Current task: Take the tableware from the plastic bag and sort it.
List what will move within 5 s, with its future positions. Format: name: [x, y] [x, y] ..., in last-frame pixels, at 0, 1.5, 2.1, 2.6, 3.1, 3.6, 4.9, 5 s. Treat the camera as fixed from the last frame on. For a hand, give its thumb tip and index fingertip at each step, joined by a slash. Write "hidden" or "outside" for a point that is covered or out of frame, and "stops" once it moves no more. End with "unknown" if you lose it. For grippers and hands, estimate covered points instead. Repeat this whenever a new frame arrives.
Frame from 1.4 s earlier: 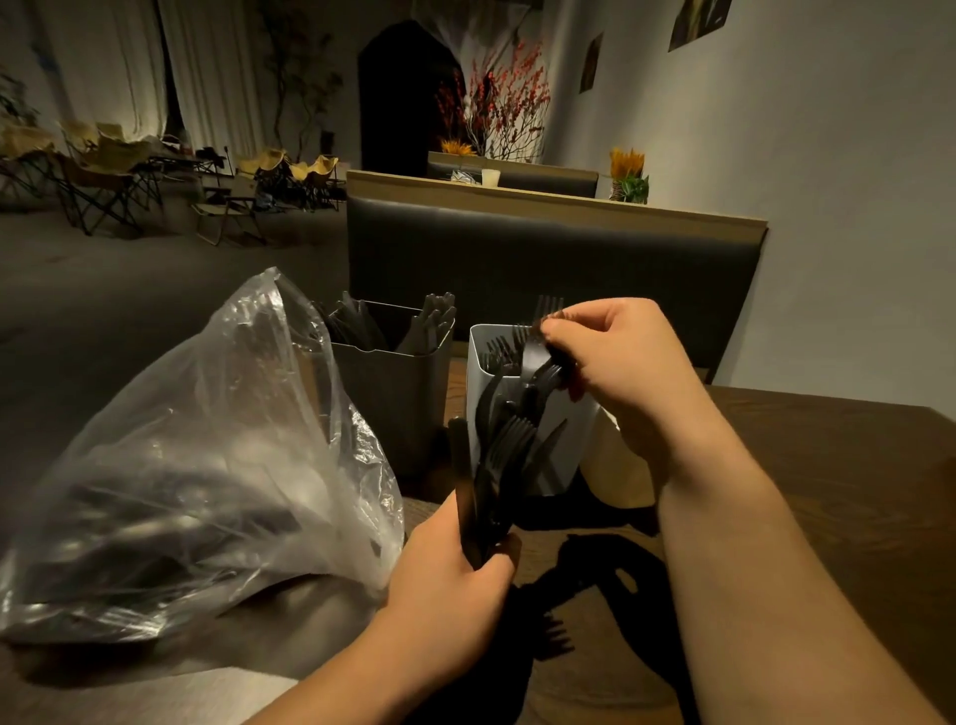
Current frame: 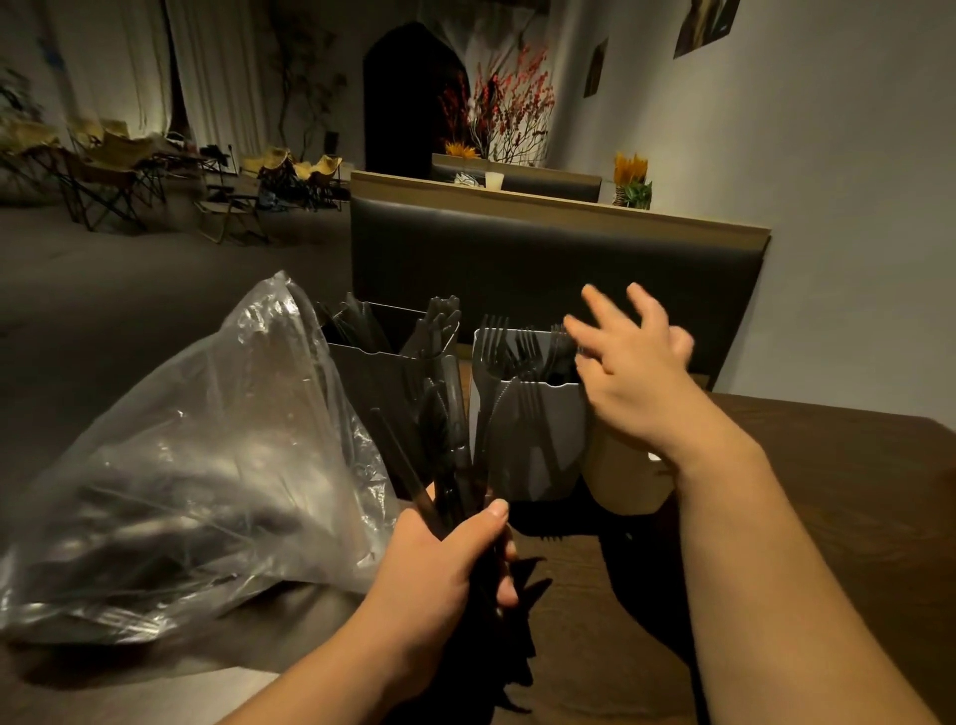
small bunch of black plastic cutlery: [448, 478] [481, 502] [478, 506] [461, 493] [451, 486] [432, 487] [416, 477] [423, 480]
few black plastic forks: hidden [675, 309] [539, 400] [598, 391] [591, 377] [548, 374] [604, 328] [667, 283]
left hand: [511, 503]/[506, 516] [541, 554]/[540, 546] [539, 541]/[530, 537] [504, 485]/[522, 521] [487, 469]/[498, 504] [478, 466]/[488, 496] [461, 464]/[482, 495] [471, 465]/[482, 503]
right hand: [580, 348]/[560, 306] [733, 250]/[705, 242] [487, 416]/[485, 406] [535, 338]/[530, 327] [556, 309]/[540, 319] [574, 308]/[522, 302] [611, 266]/[589, 245] [685, 210]/[670, 205]

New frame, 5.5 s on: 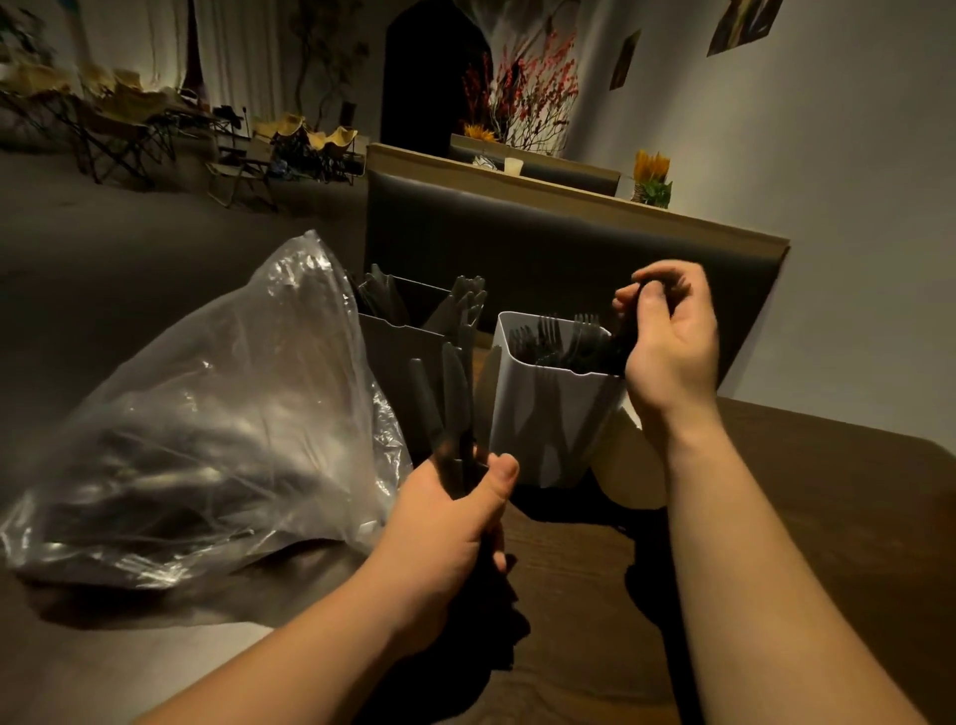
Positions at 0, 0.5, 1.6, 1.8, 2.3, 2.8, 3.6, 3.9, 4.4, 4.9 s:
small bunch of black plastic cutlery: [456, 456] [464, 451] [453, 437] [449, 436] [418, 442] [420, 440] [421, 436] [418, 438] [396, 444] [423, 434]
pair of black plastic forks: hidden hidden [566, 369] [574, 372] [567, 389] [584, 377] [575, 389] [574, 390] [537, 407] [567, 501]
left hand: [516, 453]/[501, 476] [515, 453]/[539, 470] [495, 443]/[493, 479] [490, 439]/[506, 461] [472, 432]/[475, 441] [483, 448]/[482, 439] [485, 440]/[483, 443] [483, 440]/[480, 444] [453, 426]/[453, 435] [477, 451]/[467, 442]
right hand: [651, 284]/[639, 272] [589, 289]/[595, 265] [625, 298]/[600, 298] [637, 308]/[621, 282] [651, 332]/[651, 315] [687, 307]/[680, 304] [640, 318]/[641, 326] [649, 308]/[648, 312] [604, 355]/[611, 352] [515, 476]/[501, 459]

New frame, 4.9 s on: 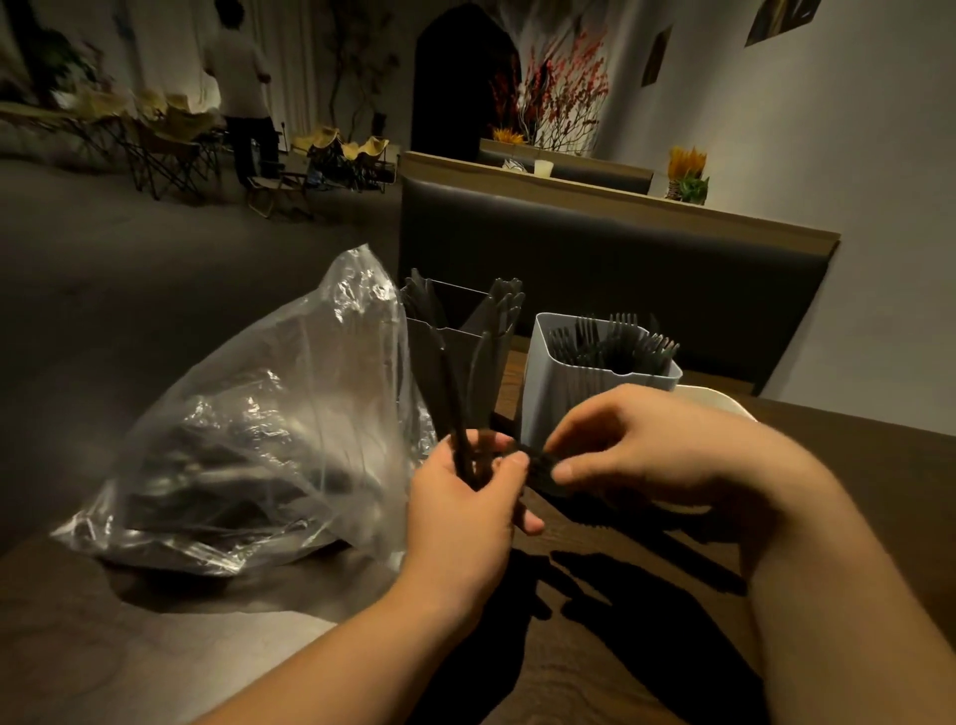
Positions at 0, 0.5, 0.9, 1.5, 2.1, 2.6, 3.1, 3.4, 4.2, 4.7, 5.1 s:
small bunch of black plastic cutlery: [466, 433] [458, 429] [505, 442] [484, 450] [471, 438] [496, 421] [515, 436] [516, 438] [524, 381] [544, 234] [509, 283]
pair of black plastic forks: [612, 501] [596, 461] [727, 302] [642, 349] hidden hidden hidden hidden hidden hidden hidden
black plastic fork: hidden hidden hidden [489, 455] [526, 463] [707, 285] [669, 335] hidden hidden hidden hidden
left hand: [519, 450]/[509, 441] [504, 423]/[498, 440] [528, 452]/[555, 449] [500, 430]/[525, 412] [492, 417]/[503, 412] [516, 423]/[542, 446] [516, 444]/[550, 462] [521, 444]/[563, 436] [470, 407]/[507, 402] [448, 399]/[464, 396] [453, 400]/[471, 404]
right hand: [558, 475]/[544, 458] [542, 395]/[526, 378] [793, 260]/[832, 231] [620, 342]/[623, 309] [549, 485]/[566, 476] [793, 255]/[766, 246] [707, 293]/[695, 292] [643, 308]/[646, 275] [568, 295]/[583, 243] [608, 165]/[647, 127] [522, 251]/[537, 211]

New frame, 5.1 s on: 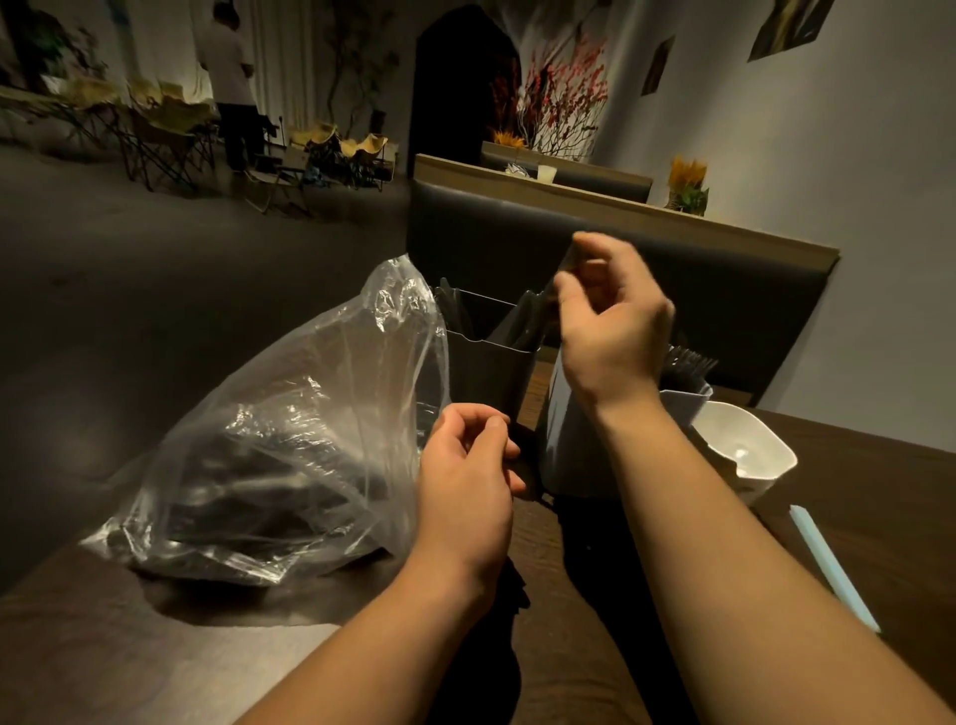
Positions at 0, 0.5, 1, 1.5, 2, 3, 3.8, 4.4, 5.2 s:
clear plastic bag: [299, 445] [299, 445] [337, 465] [345, 409] [352, 413] [353, 393] [373, 413] [302, 386] [302, 386]
large bunch of black plastic cutlery: hidden hidden hidden [269, 465] [295, 477] [289, 423] [446, 240] [770, 376] [747, 501]
left hand: [493, 415]/[512, 420] [522, 458]/[492, 429] [271, 608]/[126, 604] [217, 665]/[163, 506] [236, 674]/[178, 539] [249, 581]/[192, 482] [309, 541]/[250, 424] [629, 605]/[606, 568] [716, 627]/[677, 541]
right hand: [565, 268]/[581, 229] [523, 345]/[501, 339] [341, 485]/[332, 464] [301, 502]/[286, 425] [311, 507]/[310, 423] [291, 474]/[281, 440] [365, 288]/[352, 272] [700, 357]/[734, 349] [672, 496]/[671, 479]

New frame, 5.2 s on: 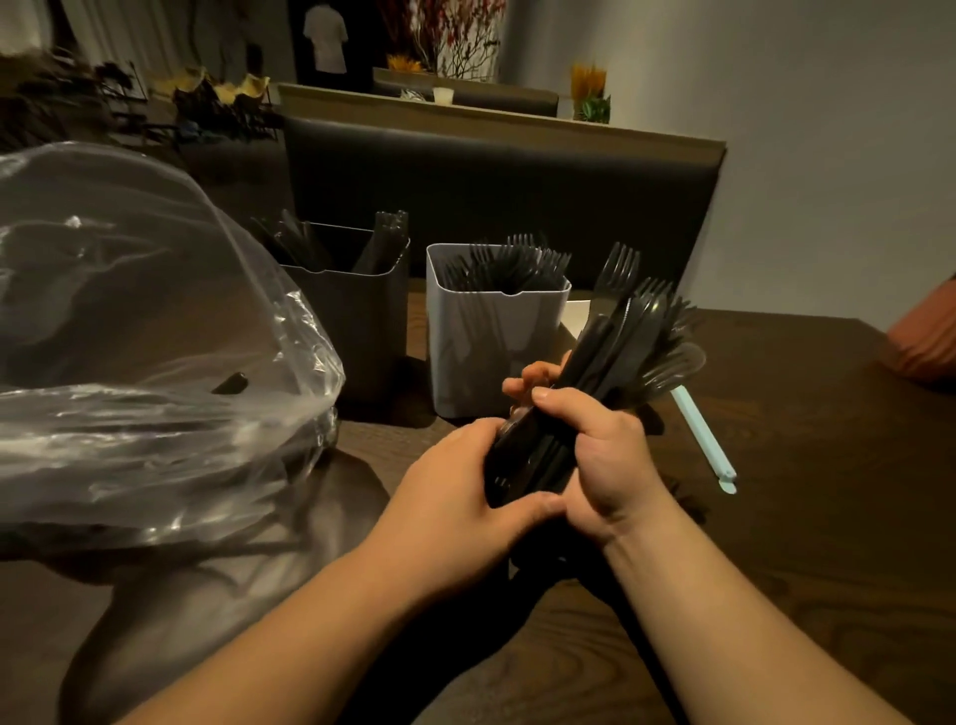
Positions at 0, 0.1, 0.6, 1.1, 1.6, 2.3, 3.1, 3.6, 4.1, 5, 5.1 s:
large bunch of black plastic cutlery: [590, 381] [574, 388] [524, 367] [521, 367] [502, 367] [478, 393] [431, 373] [421, 372] [436, 367] [465, 389] [454, 385]
small clear plastic spoons: hidden hidden hidden hidden hidden [569, 347] [531, 361] [473, 410] [484, 405] [523, 405] [581, 363]
left hand: [569, 500]/[540, 433] [552, 502]/[534, 442] [541, 508]/[538, 408] [530, 518]/[521, 398] [535, 457]/[529, 426] [506, 454]/[512, 453] [483, 420]/[489, 428] [471, 411]/[486, 422] [484, 435]/[494, 422] [508, 443]/[512, 448] [497, 438]/[504, 428]
right hand: [528, 391]/[522, 375] [511, 398]/[500, 388] [475, 390]/[494, 388] [479, 380]/[478, 384] [467, 381]/[519, 355] [524, 375]/[493, 368] [547, 374]/[515, 405] [474, 432]/[477, 424] [472, 432]/[501, 451] [536, 373]/[537, 346] [625, 317]/[634, 298]

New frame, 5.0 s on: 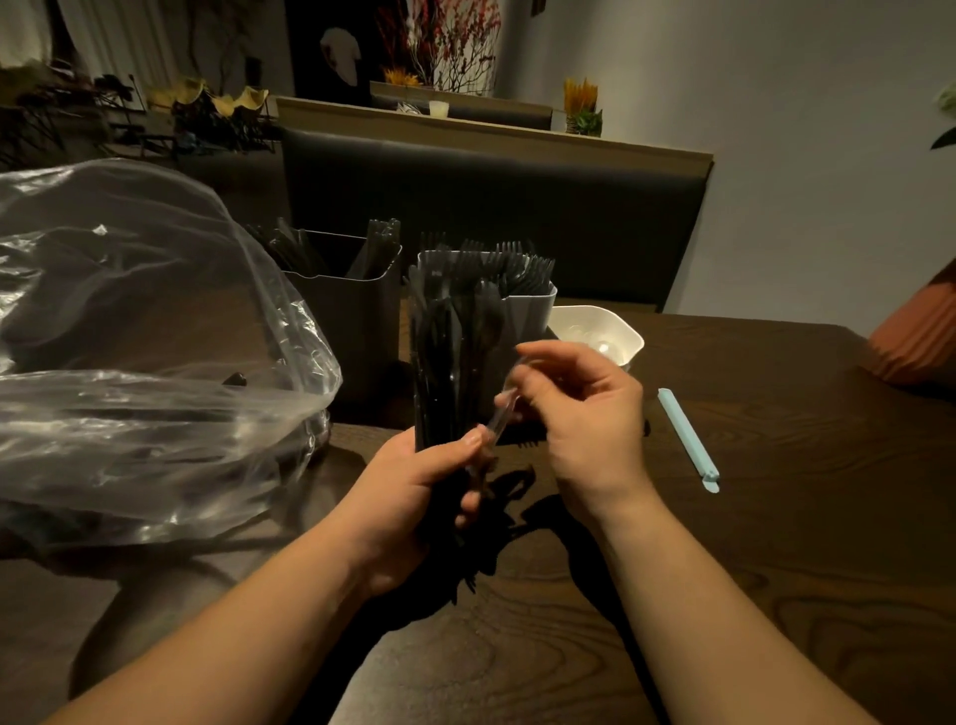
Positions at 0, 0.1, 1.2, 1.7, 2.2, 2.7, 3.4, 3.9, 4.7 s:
large bunch of black plastic cutlery: [451, 389] [442, 386] [421, 384] [457, 399] [463, 394] [459, 403] [459, 408] [460, 406] [415, 377]
small clear plastic spoons: [508, 404] [564, 363] hidden hidden hidden hidden hidden hidden hidden
small clear plastic spoon: hidden hidden [463, 399] [567, 342] [623, 328] hidden hidden hidden hidden
pair of black plastic forks: hidden hidden hidden hidden [517, 386] [520, 390] [548, 420] [524, 427] [653, 184]
left hand: [493, 440]/[497, 445] [483, 436]/[490, 427] [464, 425]/[479, 429] [486, 452]/[486, 450] [493, 453]/[478, 435] [495, 458]/[484, 455] [488, 460]/[477, 453] [488, 463]/[488, 435] [460, 418]/[443, 429]
right hand: [521, 373]/[521, 347] [606, 319]/[613, 301] [518, 371]/[501, 325] [598, 309]/[604, 303] [663, 285]/[666, 289] [570, 337]/[556, 286] [573, 336]/[574, 302] [566, 341]/[557, 323] [762, 110]/[790, 90]

